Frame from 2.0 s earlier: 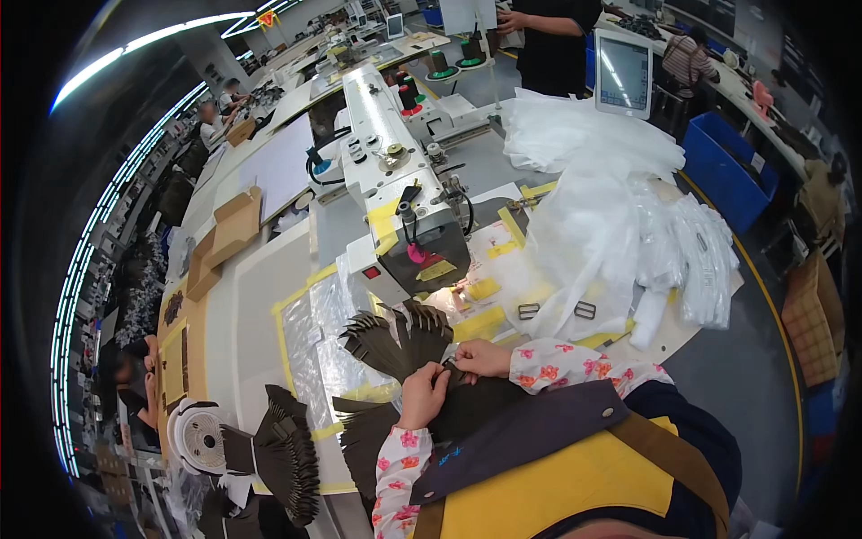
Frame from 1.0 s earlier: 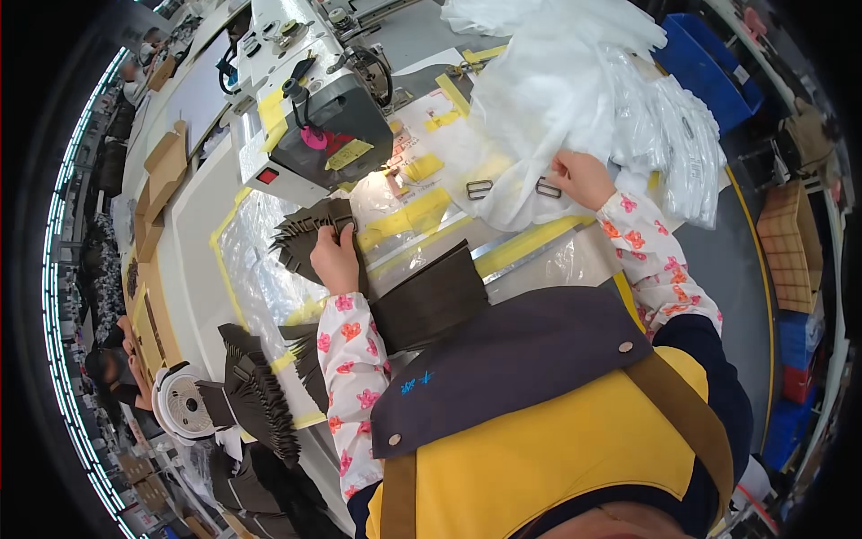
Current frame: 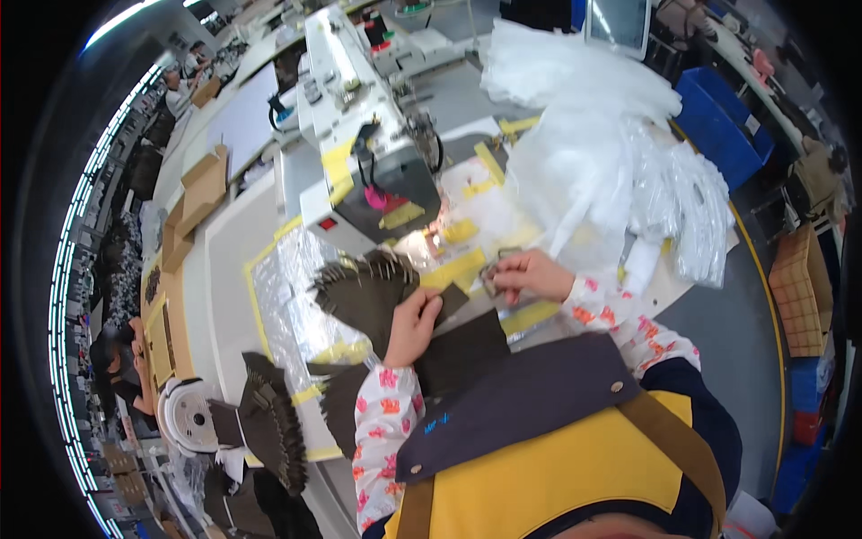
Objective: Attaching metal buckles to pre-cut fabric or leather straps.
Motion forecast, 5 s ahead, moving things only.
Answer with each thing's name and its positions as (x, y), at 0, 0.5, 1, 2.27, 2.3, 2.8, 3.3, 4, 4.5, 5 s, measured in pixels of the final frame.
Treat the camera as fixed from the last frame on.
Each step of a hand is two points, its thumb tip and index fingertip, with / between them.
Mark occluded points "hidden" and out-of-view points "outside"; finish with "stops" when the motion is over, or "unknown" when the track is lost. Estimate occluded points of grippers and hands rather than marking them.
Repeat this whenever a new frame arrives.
tied bundle of olive straps: (384, 334) (378, 343) (381, 350) (386, 336) (381, 335) (398, 346) (389, 338) (385, 337) (381, 347) (377, 341)
metal slider buckle: (490, 279) (457, 293) (454, 306) (415, 290) (408, 284) (417, 283) (417, 283) hidden hidden hidden
metal slider buckle: (509, 253) (509, 253) (509, 253) hidden hidden (505, 259) (505, 244) (457, 293) (447, 312) (426, 320)
left hand: (439, 300)/(439, 296) (436, 305)/(439, 302) (437, 305)/(437, 300) (418, 290)/(411, 288) (413, 288)/(407, 285) (463, 324)/(460, 321) (464, 322)/(458, 321) (431, 293)/(437, 300) (437, 312)/(433, 307) (426, 323)/(420, 322)
right hand: (499, 277)/(494, 280) (460, 293)/(459, 301) (448, 305)/(445, 304) (486, 271)/(487, 268) (503, 264)/(504, 260) (512, 258)/(516, 252) (515, 243)/(513, 234) (458, 297)/(456, 289) (445, 312)/(441, 301) (432, 324)/(440, 321)

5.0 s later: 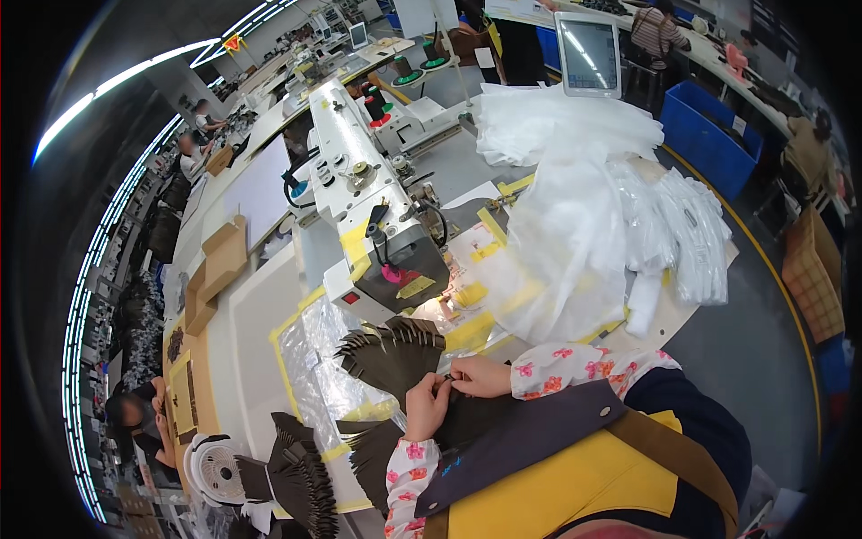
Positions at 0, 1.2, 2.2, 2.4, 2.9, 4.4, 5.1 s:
tied bundle of olive straps: (401, 399) (402, 406) (396, 426) stops
white foam wrapping sheet: (566, 249) (566, 249) (583, 188) (594, 154) (579, 133) (568, 133) (568, 133)
white foam buckle pack: hidden hidden hidden hidden hidden (559, 182) (554, 290)
left hand: (447, 381)/(441, 381) (477, 370)/(464, 344) (534, 302)/(526, 269) (516, 233)/(518, 206) (506, 113)/(514, 103) (544, 412)/(539, 399) (534, 358)/(520, 334)
right hand: (452, 382)/(460, 379) (633, 244)/(622, 219) (612, 157)/(606, 153) (643, 144)/(637, 142) (628, 114)/(617, 105) (568, 190)/(565, 177) (553, 291)/(537, 285)

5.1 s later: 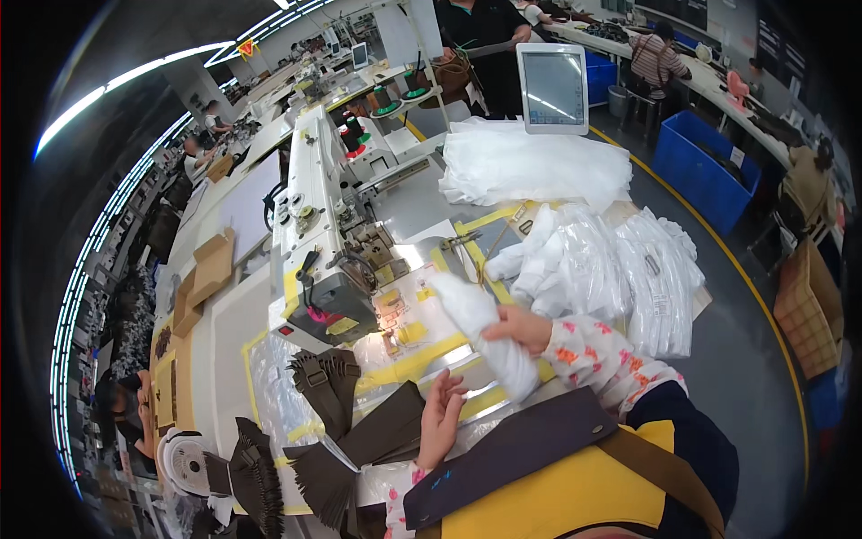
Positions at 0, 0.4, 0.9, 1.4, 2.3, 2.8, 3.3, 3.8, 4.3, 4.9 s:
white foam buckle pack: (485, 330) (495, 344) (489, 348) (487, 364) (481, 371) (464, 379) (475, 386) (480, 352) (465, 342) (506, 317)
left hand: (457, 394)/(448, 370) (482, 371)/(479, 342) (489, 368)/(473, 342) (477, 363)/(466, 330) (482, 385)/(478, 383) (475, 412)/(469, 410) (463, 416)/(466, 409) (461, 350)/(447, 329) (428, 321)/(425, 308) (490, 379)/(498, 364)
right hand: (481, 333)/(470, 323) (504, 330)/(484, 337) (489, 347)/(478, 334) (484, 352)/(474, 349) (486, 356)/(471, 354) (468, 389)/(462, 384) (474, 383)/(467, 367) (501, 365)/(494, 361) (461, 324)/(465, 315) (504, 252)/(503, 249)

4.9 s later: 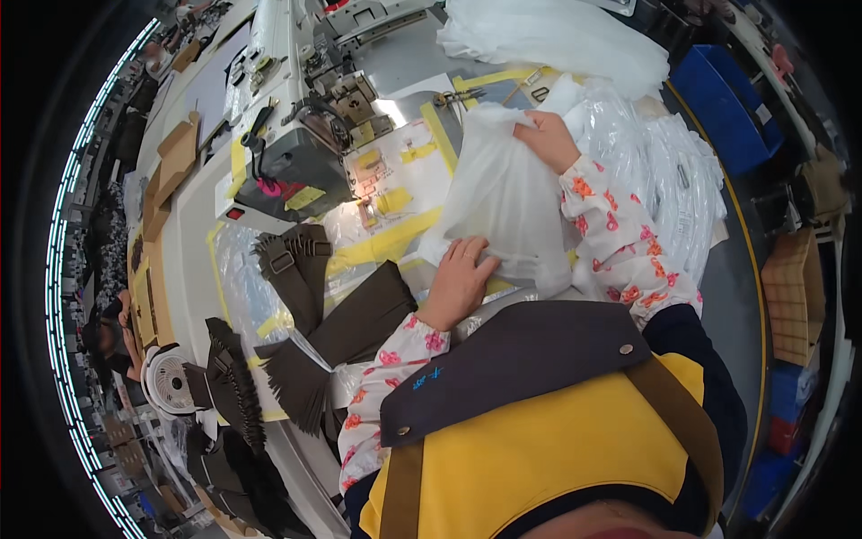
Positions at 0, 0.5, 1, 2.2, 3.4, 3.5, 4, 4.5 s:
tied bundle of olive straps: (317, 341) (317, 341) (317, 341) (309, 317) (299, 325) (295, 323) (304, 317) (307, 337)
metal slider buckle: hidden (453, 206) (453, 206) (441, 220) (344, 282) (345, 287) (355, 287) (339, 261)
left hand: (481, 274)/(492, 258) (467, 272)/(476, 257) (473, 335)/(486, 310) (372, 265)/(370, 261) (336, 292)/(329, 291) (333, 290)/(325, 291) (352, 290)/(350, 283) (373, 281)/(373, 278)
right hand: (510, 126)/(507, 123) (550, 103)/(549, 103) (563, 90)/(576, 88) (442, 211)/(445, 216) (351, 280)/(359, 282) (350, 282)/(357, 283) (360, 271)/(362, 268) (456, 206)/(465, 193)

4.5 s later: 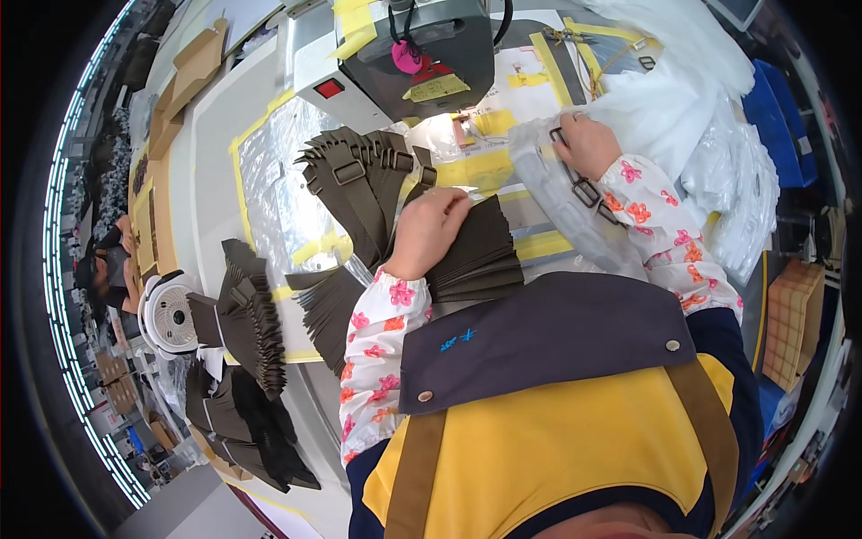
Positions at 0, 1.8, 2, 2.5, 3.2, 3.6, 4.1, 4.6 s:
tied bundle of olive straps: (377, 263) (373, 252) (375, 252) (370, 249) (364, 246) (368, 253) stops
metal slider buckle: (577, 170) (577, 170) (577, 170) (577, 170) (575, 169) (574, 168) (567, 160) (494, 192)
metal slider buckle: (559, 137) (443, 199) (444, 210) (426, 195) (413, 177) (411, 167) (411, 167) hidden
left hand: (465, 203)/(462, 200) (430, 197)/(427, 182) (436, 209)/(432, 201) (420, 205)/(417, 203) (423, 186)/(414, 181) (435, 191)/(427, 181) (459, 217)/(455, 217) (433, 193)/(436, 189)
right hand: (558, 141)/(570, 130) (448, 187)/(443, 185) (436, 198)/(439, 196) (435, 206)/(438, 205) (500, 167)/(505, 160) (571, 175)/(581, 158) (571, 158)/(570, 160) (498, 197)/(494, 188)

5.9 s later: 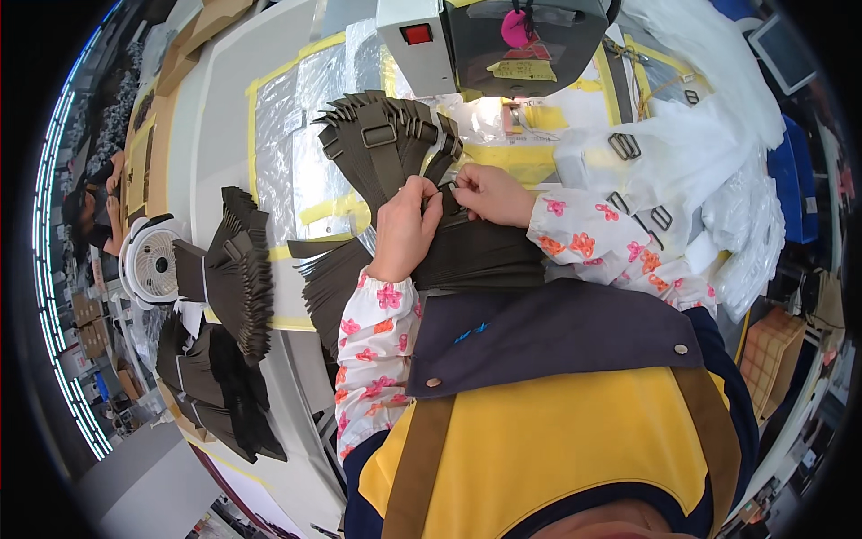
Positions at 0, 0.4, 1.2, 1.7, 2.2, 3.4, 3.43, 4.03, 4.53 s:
metal slider buckle: (448, 190) (466, 203) (449, 157) hidden hidden hidden hidden hidden hidden
metal slider buckle: (620, 147) (620, 147) (603, 148) (544, 161) (485, 178) (450, 197) (450, 191) (417, 137) (423, 140)
left hand: (438, 196)/(429, 193) (466, 203)/(460, 190) (490, 199)/(486, 196) (485, 180)/(482, 173) (459, 174)/(463, 171) (455, 199)/(450, 190) (455, 196)/(450, 193) (417, 163)/(403, 142) (485, 195)/(472, 199)
right hand: (454, 194)/(463, 197) (493, 178)/(495, 177) (610, 150)/(608, 144) (551, 158)/(542, 156) (473, 184)/(471, 179) (476, 180)/(476, 172) (483, 174)/(482, 165) (511, 242)/(515, 227) (646, 211)/(652, 208)

